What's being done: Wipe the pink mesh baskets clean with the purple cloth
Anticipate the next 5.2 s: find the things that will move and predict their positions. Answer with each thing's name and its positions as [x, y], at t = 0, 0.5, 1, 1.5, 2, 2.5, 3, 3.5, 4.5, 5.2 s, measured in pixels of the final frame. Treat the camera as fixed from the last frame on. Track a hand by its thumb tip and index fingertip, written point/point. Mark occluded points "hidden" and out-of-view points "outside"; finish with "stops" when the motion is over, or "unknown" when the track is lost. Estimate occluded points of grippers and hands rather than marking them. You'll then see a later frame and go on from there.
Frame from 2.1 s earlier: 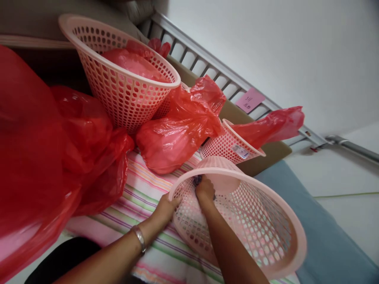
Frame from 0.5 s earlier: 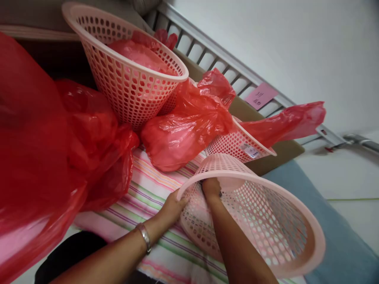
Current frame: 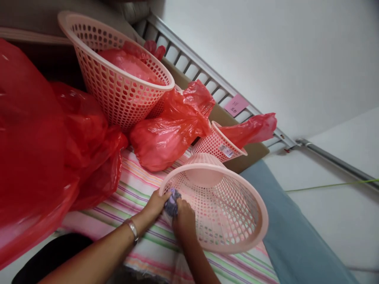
pink mesh basket: [212, 202] [217, 203] [215, 201] [212, 204] [221, 201] [211, 201] [217, 201] [215, 199] [221, 201] [212, 202]
purple cloth: [172, 203] [186, 182] [186, 179] [170, 211] [202, 189] [173, 198] [185, 182] [183, 182] [203, 189] [172, 206]
left hand: [175, 192]/[174, 192] [177, 194]/[179, 192] [175, 190]/[175, 184] [174, 191]/[174, 189] [179, 195]/[181, 193] [173, 188]/[173, 184] [177, 193]/[178, 192] [177, 194]/[177, 193] [181, 197]/[182, 195] [175, 192]/[175, 188]
right hand: [179, 210]/[175, 201] [190, 184]/[189, 179] [190, 183]/[189, 178] [180, 217]/[174, 210] [192, 179]/[192, 178] [181, 207]/[176, 200] [190, 185]/[189, 179] [188, 188]/[187, 181] [192, 179]/[192, 178] [180, 215]/[175, 207]

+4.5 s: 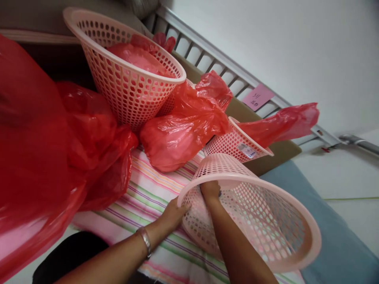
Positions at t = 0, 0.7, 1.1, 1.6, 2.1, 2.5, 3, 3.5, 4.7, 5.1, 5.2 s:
pink mesh basket: [244, 211] [232, 211] [237, 211] [242, 209] [232, 210] [236, 211] [240, 207] [231, 207] [233, 206] stops
purple cloth: [219, 192] [185, 210] [196, 189] [190, 198] [183, 209] [193, 190] [216, 190] [184, 207] [192, 189] [187, 203] [193, 188]
left hand: [195, 202]/[196, 199] [188, 195]/[188, 191] [191, 199]/[191, 195] [195, 200]/[195, 190] [187, 195]/[187, 193] [190, 197]/[190, 194] [193, 199]/[193, 188] [187, 194]/[187, 189] [188, 193]/[189, 187] [188, 193]/[189, 191] [189, 195]/[191, 192]
right hand: [206, 180]/[206, 179] [194, 220]/[187, 211] [202, 194]/[199, 187] [204, 180]/[204, 176] [191, 222]/[186, 211] [200, 197]/[197, 188] [204, 179]/[204, 176] [194, 220]/[187, 210] [197, 198]/[193, 188] [194, 211]/[188, 202] [199, 193]/[195, 185]

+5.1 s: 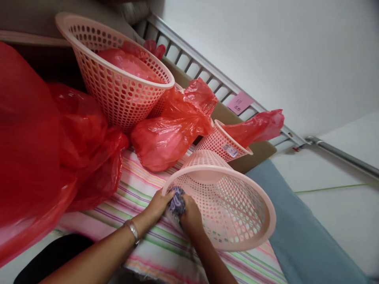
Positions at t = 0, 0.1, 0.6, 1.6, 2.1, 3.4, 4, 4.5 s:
pink mesh basket: [217, 200] [217, 199] [221, 196] [219, 200] [218, 193] [216, 191] [216, 194] [215, 189]
purple cloth: [177, 201] [182, 187] [184, 186] [186, 184] hidden hidden [177, 207] hidden
left hand: [177, 190]/[178, 188] [178, 191]/[180, 189] [181, 192]/[180, 180] [179, 192]/[182, 186] [178, 191]/[180, 183] [179, 189]/[179, 179] [177, 190]/[180, 186] [179, 190]/[180, 180]
right hand: [183, 208]/[178, 200] [188, 191]/[185, 183] [190, 178]/[190, 174] [187, 184]/[185, 178] unknown

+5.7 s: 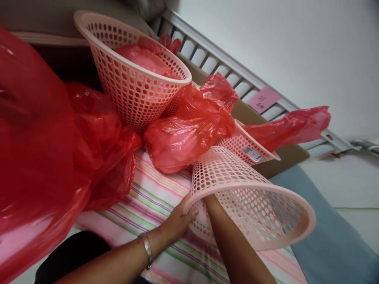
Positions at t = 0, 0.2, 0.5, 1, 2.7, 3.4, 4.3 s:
pink mesh basket: [242, 200] [237, 197] [234, 199] [252, 224] [245, 209] [238, 210] [241, 205]
purple cloth: hidden hidden [195, 189] [198, 210] [202, 186] [187, 214] [200, 184]
left hand: [200, 208]/[199, 190] [195, 197]/[194, 185] [192, 193]/[192, 182] [197, 207]/[202, 202] [198, 199]/[198, 190] [189, 194]/[192, 191] [195, 193]/[195, 183]

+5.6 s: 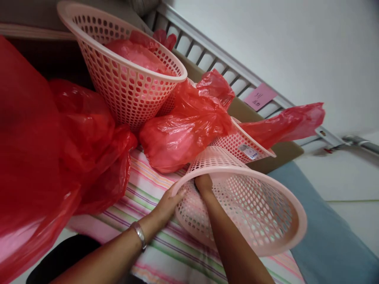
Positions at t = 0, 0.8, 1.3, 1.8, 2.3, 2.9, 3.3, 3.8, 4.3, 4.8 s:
pink mesh basket: [235, 200] [233, 201] [230, 200] [228, 199] [233, 196] [228, 197] [229, 198] [233, 195] [228, 198] [233, 199]
purple cloth: [196, 184] [190, 187] [194, 179] [179, 216] [182, 207] [186, 197] [186, 201] [185, 204] [184, 207] [194, 187]
right hand: [196, 175]/[195, 170] [192, 189]/[190, 180] [193, 173]/[193, 167] [184, 221]/[180, 214] [194, 171]/[192, 168] [187, 202]/[184, 190] [187, 202]/[184, 196] [195, 166]/[193, 164] [186, 214]/[182, 202] [195, 184]/[193, 176]

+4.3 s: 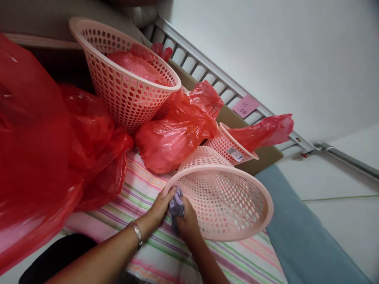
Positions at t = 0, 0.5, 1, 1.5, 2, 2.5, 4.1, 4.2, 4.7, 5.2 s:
purple cloth: [176, 205] [186, 187] [186, 183] [172, 208] [183, 184] [187, 186] [185, 191] [185, 191] [183, 204] hidden
left hand: [177, 187]/[180, 183] [180, 191]/[184, 184] [179, 183]/[179, 172] [176, 185]/[179, 184] [178, 188]/[182, 183] [180, 187]/[182, 177] [182, 190]/[183, 182] [181, 190]/[183, 182] [180, 191]/[183, 187] [182, 191]/[185, 185]
right hand: [178, 212]/[175, 200] [187, 185]/[185, 177] [184, 170]/[184, 168] [175, 217]/[172, 206] [184, 178]/[183, 173] [185, 171]/[185, 168] [186, 182]/[183, 176] [186, 185]/[183, 178] [189, 212]/[184, 201] [188, 170]/[189, 168]

